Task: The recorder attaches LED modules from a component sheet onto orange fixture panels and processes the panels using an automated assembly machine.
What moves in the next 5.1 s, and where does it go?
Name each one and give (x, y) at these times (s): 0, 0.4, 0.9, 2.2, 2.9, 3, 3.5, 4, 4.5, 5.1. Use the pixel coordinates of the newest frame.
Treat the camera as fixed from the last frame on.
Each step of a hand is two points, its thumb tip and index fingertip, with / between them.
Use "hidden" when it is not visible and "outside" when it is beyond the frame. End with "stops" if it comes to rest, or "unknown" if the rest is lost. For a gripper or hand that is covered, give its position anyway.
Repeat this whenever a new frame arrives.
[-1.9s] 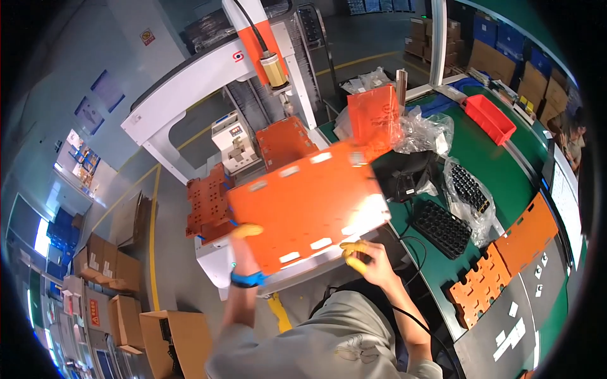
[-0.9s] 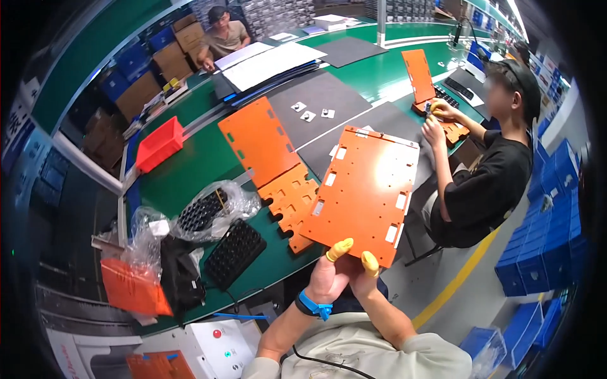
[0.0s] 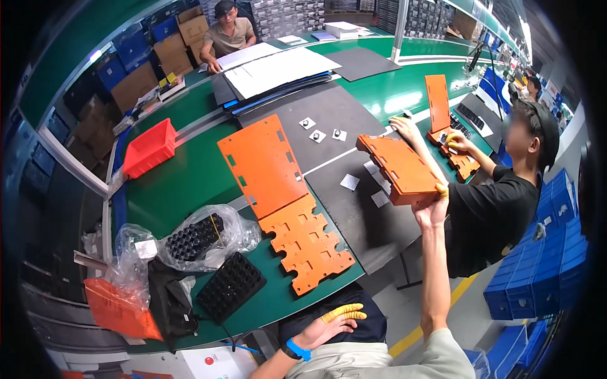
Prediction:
closed orange fixture panel: (401, 171) (406, 155) (404, 158) (405, 173) stops
left hand: (338, 309)/(360, 307) (351, 316)/(366, 310) (353, 312)/(368, 308) (342, 312)/(361, 315) (340, 312)/(359, 314) (340, 312)/(359, 315) (343, 313)/(361, 316) (338, 312)/(357, 315) stops
right hand: (438, 182)/(428, 171) (441, 165)/(432, 157) (438, 161)/(429, 156) (429, 188)/(423, 187) (439, 197)/(434, 190) (440, 196)/(433, 192) (405, 210)/(409, 198) (355, 183)/(370, 166) (350, 194)/(365, 178) (341, 215)/(362, 197)

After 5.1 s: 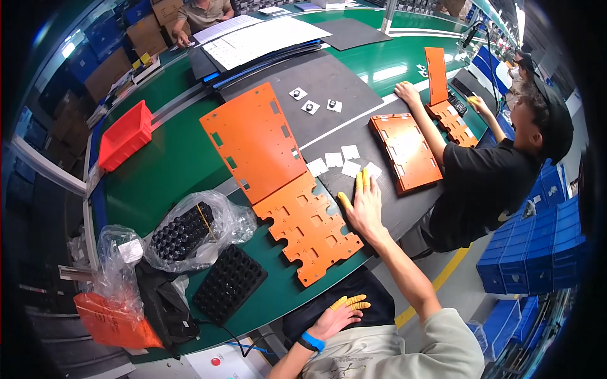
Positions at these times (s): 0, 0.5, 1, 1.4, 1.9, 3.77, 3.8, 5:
stack of white LED boards: hidden hidden hidden (311, 219) (316, 199) (320, 216) (320, 216) (328, 212)
white square LED board: (373, 171) (362, 173) (362, 173) (362, 173) (362, 173) (362, 173) (362, 173) (364, 179)
left hand: (345, 297)/(363, 297) (350, 314)/(370, 305) (285, 210)/(312, 201) (300, 200)/(316, 199) (309, 181)/(323, 179) (317, 194)/(328, 201) (317, 194)/(327, 201) (319, 192)/(337, 191)
right hand: (342, 193)/(363, 173) (317, 176)/(310, 168) (315, 217)/(312, 207) (326, 173)/(328, 158) (332, 166)/(333, 162) (372, 255)/(372, 226) (374, 258)/(373, 231) (370, 181)/(369, 173)

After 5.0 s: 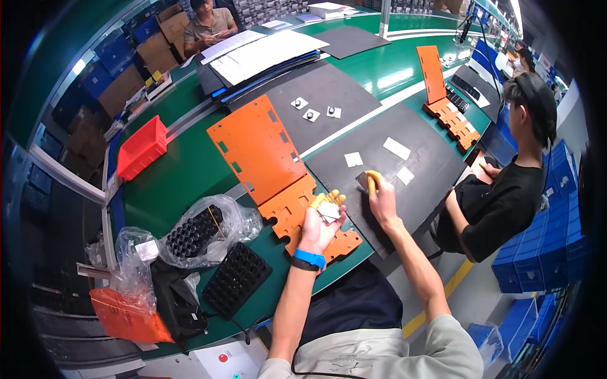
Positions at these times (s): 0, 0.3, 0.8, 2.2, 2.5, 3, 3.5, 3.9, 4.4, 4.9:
stack of white LED boards: (328, 211) (327, 209) (326, 220) (239, 295) (222, 306) (213, 321) (207, 316) (198, 311) (213, 305) (217, 304)
left hand: (319, 193)/(336, 191) (316, 193)/(331, 190) (324, 201)/(332, 201) (231, 288)/(236, 277) (216, 294)/(217, 285) (211, 312)/(210, 302) (204, 307)/(200, 297) (195, 300)/(190, 293) (202, 305)/(211, 289) (216, 301)/(211, 285)
right hand: (368, 181)/(367, 174) (341, 191)/(339, 181) (358, 163)/(360, 154) (249, 279)/(231, 278) (203, 263)/(191, 258) (215, 275)/(206, 274) (211, 266)/(213, 264) (197, 276)/(193, 273) (197, 251)/(193, 247) (207, 234)/(208, 224)

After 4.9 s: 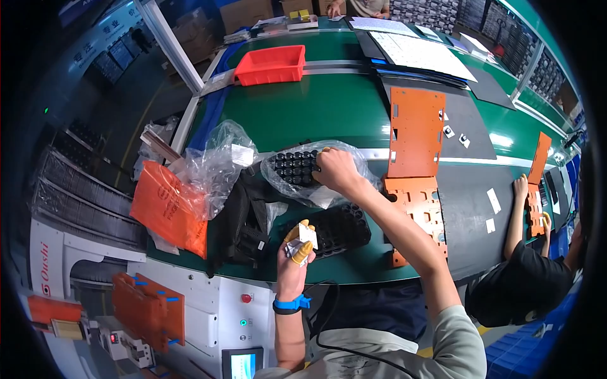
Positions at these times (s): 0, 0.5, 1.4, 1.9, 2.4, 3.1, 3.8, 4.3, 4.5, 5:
stack of white LED boards: (300, 245) (313, 244) (340, 253) (356, 252) (374, 256) (380, 254) (327, 256) (324, 252) (325, 253) (336, 248)
white square LED board: hidden (324, 235) (351, 244) (368, 242) (418, 215) (423, 194) (430, 194) stops
small black lens: hidden (332, 223) (363, 244) (377, 243) hidden hidden hidden hidden hidden hidden
small black lens: hidden hidden hidden hidden hidden hidden hidden (319, 184) (335, 234) (352, 240)
left hand: (305, 243)/(302, 224) (328, 248)/(314, 218) (357, 254)/(347, 227) (369, 247)/(366, 229) (382, 242)/(387, 233) (380, 246)/(387, 232) (318, 250)/(333, 237) (314, 244)/(329, 231) (315, 245)/(329, 233) (345, 244)/(346, 226)
right hand: (319, 174)/(324, 165) (341, 226)/(335, 216) (374, 250)/(366, 233) (383, 253)/(380, 239) (421, 215)/(425, 207) (434, 193)/(440, 194) (314, 165)/(322, 159) (318, 190)/(324, 185) (343, 238)/(342, 229) (358, 244)/(360, 237)

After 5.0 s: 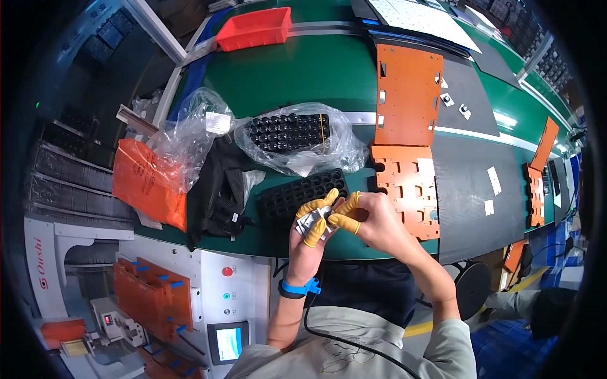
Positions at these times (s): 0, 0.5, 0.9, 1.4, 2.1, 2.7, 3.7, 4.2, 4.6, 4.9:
stack of white LED boards: (311, 224) (327, 218) (346, 221) (344, 221) (353, 221) (374, 226) (326, 227) (301, 235) (301, 237) (303, 229)
white square LED board: (327, 218) (343, 208) (414, 184) (424, 191) (420, 190) (418, 187) (428, 191) stops
left hand: (320, 220)/(323, 198) (340, 212)/(337, 189) (349, 211)/(354, 195) (345, 211)/(352, 196) (352, 209)/(360, 195) (372, 207)/(387, 213) (315, 218)/(336, 205) (293, 237)/(306, 216) (290, 240)/(303, 218) (292, 227)/(303, 207)
right hand: (336, 220)/(340, 212) (351, 229)/(356, 210) (415, 188)/(420, 186) (431, 193)/(427, 200) (427, 191)/(424, 199) (426, 188)/(427, 191) (432, 173)/(436, 177) (309, 144)/(311, 132) (297, 121)/(297, 118) (281, 121)/(281, 119)

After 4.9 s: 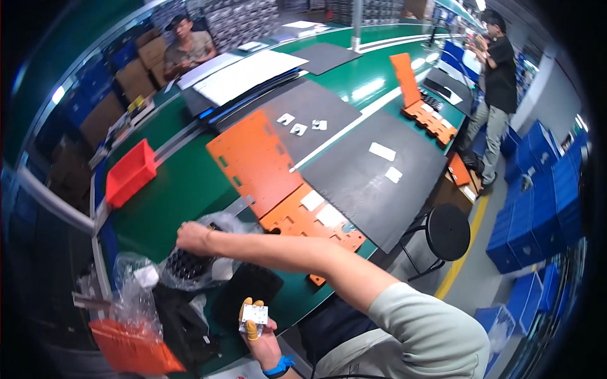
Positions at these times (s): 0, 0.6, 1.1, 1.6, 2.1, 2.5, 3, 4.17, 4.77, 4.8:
stack of white LED boards: (253, 317) (269, 298) (286, 298) (284, 302) (286, 299) (302, 301) (314, 309) (312, 308) (325, 318) (326, 318)
small black lens: hidden (265, 257) (318, 283) (326, 297) (335, 297) (345, 293) (344, 292) (323, 286) (332, 293) (332, 293)
left hand: (242, 322)/(243, 302) (268, 298)/(260, 278) (279, 298)/(275, 276) (276, 302)/(275, 279) (269, 300)/(284, 278) (294, 303)/(295, 283) (337, 313)/(321, 279) (334, 297)/(309, 283) (337, 304)/(320, 296) (337, 304)/(321, 296)
right hand: (187, 247)/(186, 246) (272, 262)/(269, 250) (321, 292)/(315, 281) (329, 303)/(322, 292) (341, 302)/(335, 293) (348, 297)/(344, 288) (350, 299)/(346, 284) (328, 286)/(330, 283) (337, 295)/(334, 287) (338, 295)/(335, 287)

